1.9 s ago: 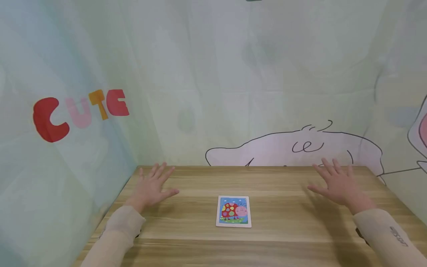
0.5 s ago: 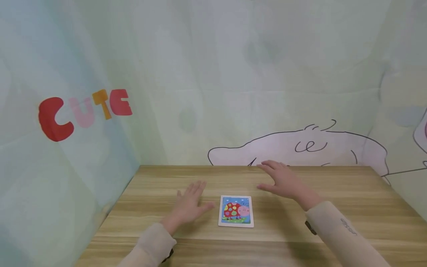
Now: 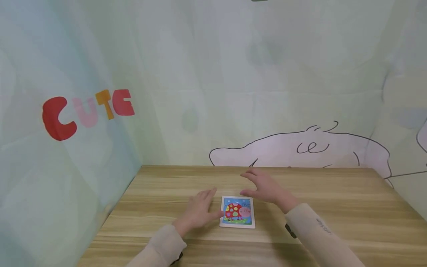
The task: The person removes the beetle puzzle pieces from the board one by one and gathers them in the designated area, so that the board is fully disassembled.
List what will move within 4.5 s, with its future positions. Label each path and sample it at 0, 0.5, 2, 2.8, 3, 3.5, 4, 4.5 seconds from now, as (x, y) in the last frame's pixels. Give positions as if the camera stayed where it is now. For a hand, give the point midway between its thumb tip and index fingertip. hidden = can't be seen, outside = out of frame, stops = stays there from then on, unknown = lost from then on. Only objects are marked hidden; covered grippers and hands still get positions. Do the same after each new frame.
blue corner puzzle piece with red and yellow tab: (229, 202) (229, 202) (229, 201) (228, 200) (228, 200) (237, 194) (261, 189) (270, 191)
left hand: (213, 197) (217, 204) (218, 208) unknown
right hand: (233, 183) (223, 192) (221, 201) (221, 198) (221, 197) (232, 189) (255, 185) (264, 188)

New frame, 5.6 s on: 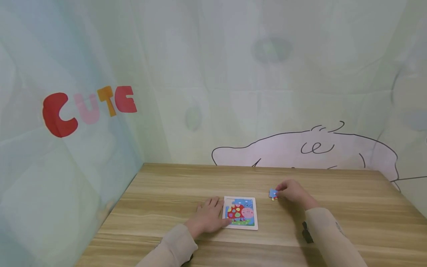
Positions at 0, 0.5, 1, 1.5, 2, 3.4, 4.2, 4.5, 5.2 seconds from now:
right hand: (267, 193) (267, 193) (258, 185) (242, 185) (230, 194) (226, 203) (225, 202) stops

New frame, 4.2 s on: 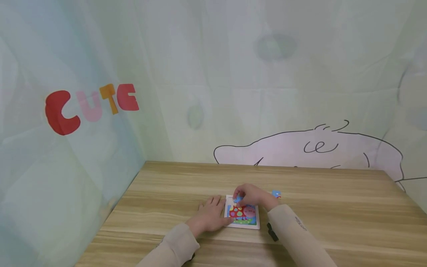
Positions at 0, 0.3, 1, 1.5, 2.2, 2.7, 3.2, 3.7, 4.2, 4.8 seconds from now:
blue edge puzzle piece with red patch: (238, 200) (239, 199) (240, 199) (239, 200) (242, 198) (260, 191) (285, 191) (297, 193) (295, 194) (294, 195)
right hand: (227, 201) (228, 200) (229, 198) (230, 198) (237, 195) (254, 187) (278, 187) (290, 189) stops

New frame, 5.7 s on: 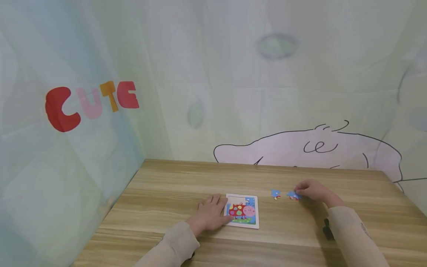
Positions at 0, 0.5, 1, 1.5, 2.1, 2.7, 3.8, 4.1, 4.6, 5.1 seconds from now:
right hand: (287, 191) (279, 183) (264, 182) (251, 187) (240, 195) (240, 201) (240, 200) (240, 197) (241, 196) (248, 189)

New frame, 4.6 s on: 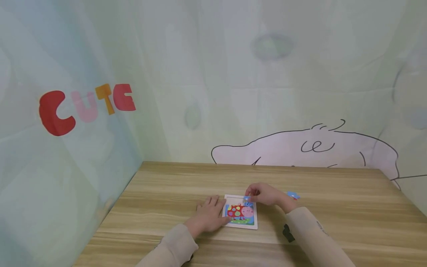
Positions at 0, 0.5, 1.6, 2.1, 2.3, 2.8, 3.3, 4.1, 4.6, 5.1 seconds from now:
blue corner puzzle piece with antennae: (248, 201) (255, 195) (300, 190) (310, 195) stops
right hand: (239, 197) (246, 190) (289, 186) (300, 190) (302, 191) (301, 191) (301, 192) (293, 184) (269, 181) (246, 186)

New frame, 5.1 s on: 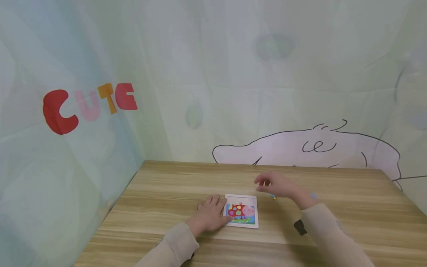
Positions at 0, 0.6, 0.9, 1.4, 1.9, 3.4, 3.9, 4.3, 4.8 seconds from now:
right hand: (247, 186) (228, 196) (224, 201) (222, 206) (222, 207) (222, 206) stops

